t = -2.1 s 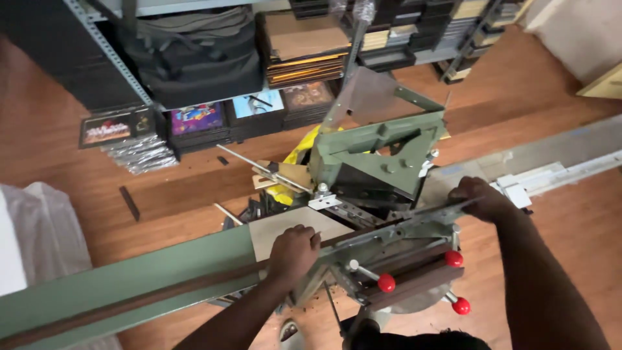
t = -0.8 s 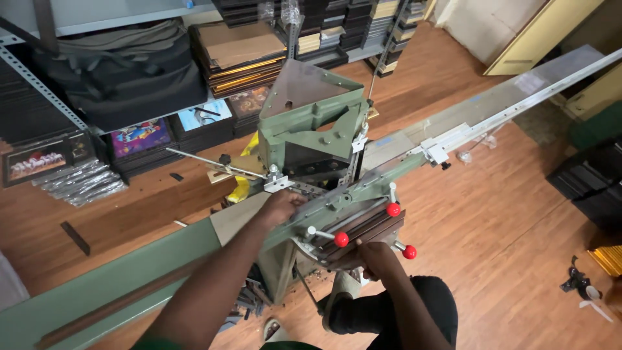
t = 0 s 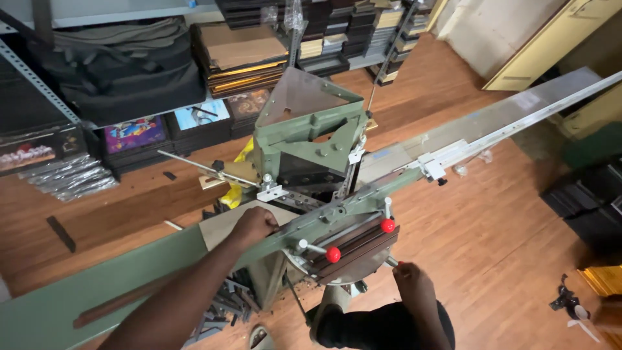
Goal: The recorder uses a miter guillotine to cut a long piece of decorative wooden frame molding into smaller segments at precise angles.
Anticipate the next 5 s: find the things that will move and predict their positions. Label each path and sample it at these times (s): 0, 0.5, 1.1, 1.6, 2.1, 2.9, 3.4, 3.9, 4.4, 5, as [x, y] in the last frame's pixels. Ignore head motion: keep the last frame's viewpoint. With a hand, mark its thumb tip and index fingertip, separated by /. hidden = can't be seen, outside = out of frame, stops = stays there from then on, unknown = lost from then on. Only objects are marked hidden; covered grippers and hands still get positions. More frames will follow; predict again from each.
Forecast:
long brown molding strip: [248, 245] [259, 237] [267, 236] [267, 240] [267, 241] [267, 238] [263, 241] [220, 254] [213, 253] [204, 260]
short brown molding piece: hidden hidden hidden hidden hidden hidden hidden [374, 181] [372, 185] [381, 260]
guillotine lever with red knob: [400, 267] [398, 268] [402, 265] [406, 256] [407, 256] [407, 236] [403, 264] stops
left hand: [276, 230]/[274, 228] [272, 233]/[267, 231] [273, 236]/[269, 235] [273, 237]/[270, 235] [272, 236]/[269, 235] [271, 233]/[269, 233] [273, 238]/[268, 236] [277, 214]/[267, 224] [271, 214]/[262, 222] [270, 217]/[262, 224]
right hand: [395, 268]/[397, 273] [383, 255]/[388, 256] [386, 256]/[392, 256] [390, 249]/[397, 248] [389, 248]/[396, 247] [395, 239]/[396, 231] [388, 255]/[394, 254] [409, 207]/[410, 193] [396, 172]/[389, 167] [373, 264]/[367, 267]

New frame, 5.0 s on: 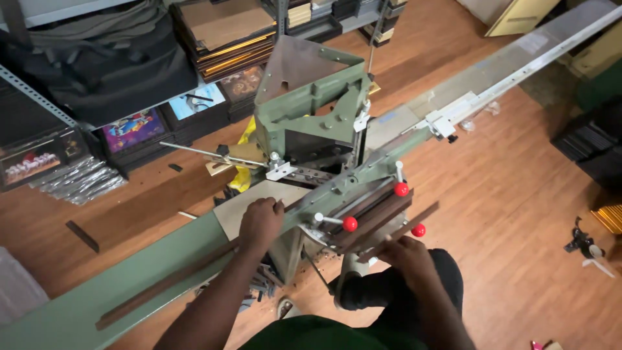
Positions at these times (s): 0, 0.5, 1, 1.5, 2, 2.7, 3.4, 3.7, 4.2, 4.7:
long brown molding strip: [222, 252] [222, 257] [267, 225] [285, 210] [288, 205] [287, 206] [289, 212] [292, 203] stops
short brown molding piece: [399, 232] [384, 228] [378, 230] [371, 222] stops
guillotine lever with red knob: [418, 230] [418, 230] [418, 230] [418, 230] [418, 230] [415, 223] [414, 229] [417, 210] [421, 206] [417, 204]
left hand: [282, 202]/[274, 209] [256, 229]/[257, 226] [286, 213]/[293, 206] [279, 212]/[278, 210] stops
right hand: [391, 237]/[385, 240] [375, 231]/[372, 246] [373, 232]/[373, 246] [388, 252]/[389, 262] [402, 247]/[400, 256] [397, 217]/[402, 216] [399, 219]/[404, 220] [401, 213]/[407, 210] [401, 209]/[405, 206] [400, 209]/[403, 204]

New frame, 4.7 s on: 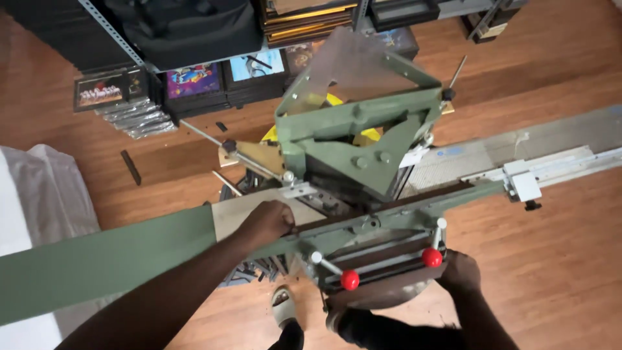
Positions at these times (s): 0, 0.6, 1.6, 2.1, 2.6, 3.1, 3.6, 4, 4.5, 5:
long brown molding strip: [306, 227] [305, 226] [283, 226] [288, 230] [296, 226] [294, 220] [312, 214] [332, 211] [378, 200] [414, 186]
short brown molding piece: hidden hidden [410, 194] [586, 187] [397, 304] [393, 298] [391, 299] [388, 303] [388, 295] [388, 295]
guillotine lever with red knob: [456, 271] [458, 255] [446, 287] stops
left hand: [288, 228]/[289, 226] [286, 227]/[289, 227] [285, 217]/[276, 223] [286, 218]/[278, 225] [297, 217]/[289, 219] [281, 224]/[289, 221] [270, 223]/[275, 219] [301, 222]/[308, 217] [329, 210]/[340, 204] [456, 164]/[455, 164]
right hand: [434, 265]/[440, 259] [440, 254]/[444, 248] [449, 192]/[432, 176] [512, 199]/[527, 199] [388, 292]/[380, 299] [384, 285]/[374, 298] [378, 288]/[377, 307] [376, 291]/[371, 306] [378, 300]/[375, 311] [421, 313]/[414, 316]

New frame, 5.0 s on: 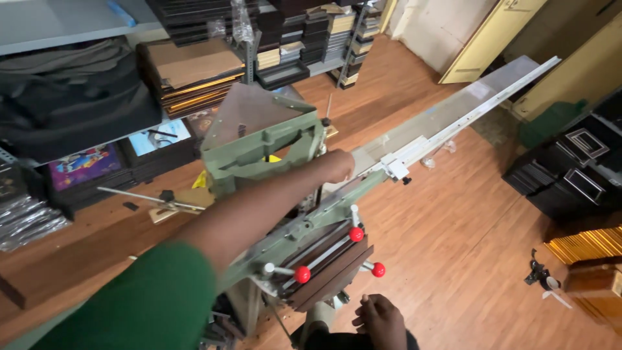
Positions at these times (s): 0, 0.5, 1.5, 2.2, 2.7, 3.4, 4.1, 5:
long brown molding strip: [326, 199] [315, 201] [309, 221] [312, 220] [311, 222] [314, 221] [314, 220] [317, 206]
guillotine lever with red knob: [378, 269] [378, 269] [373, 272] [371, 284] [371, 263] [369, 277] [366, 251] [358, 299]
left hand: [348, 173]/[348, 173] [360, 180]/[361, 178] [337, 200]/[343, 195] [340, 201]/[346, 195] [341, 198]/[350, 188] [340, 198]/[349, 188] [338, 200]/[347, 191] [334, 192]/[335, 189]
right hand: [364, 297]/[360, 304] [380, 281]/[375, 286] [358, 268]/[363, 267] [352, 273]/[357, 274] [357, 264]/[355, 256] [350, 270]/[357, 269] [354, 248]/[350, 243] [355, 294]/[357, 294]

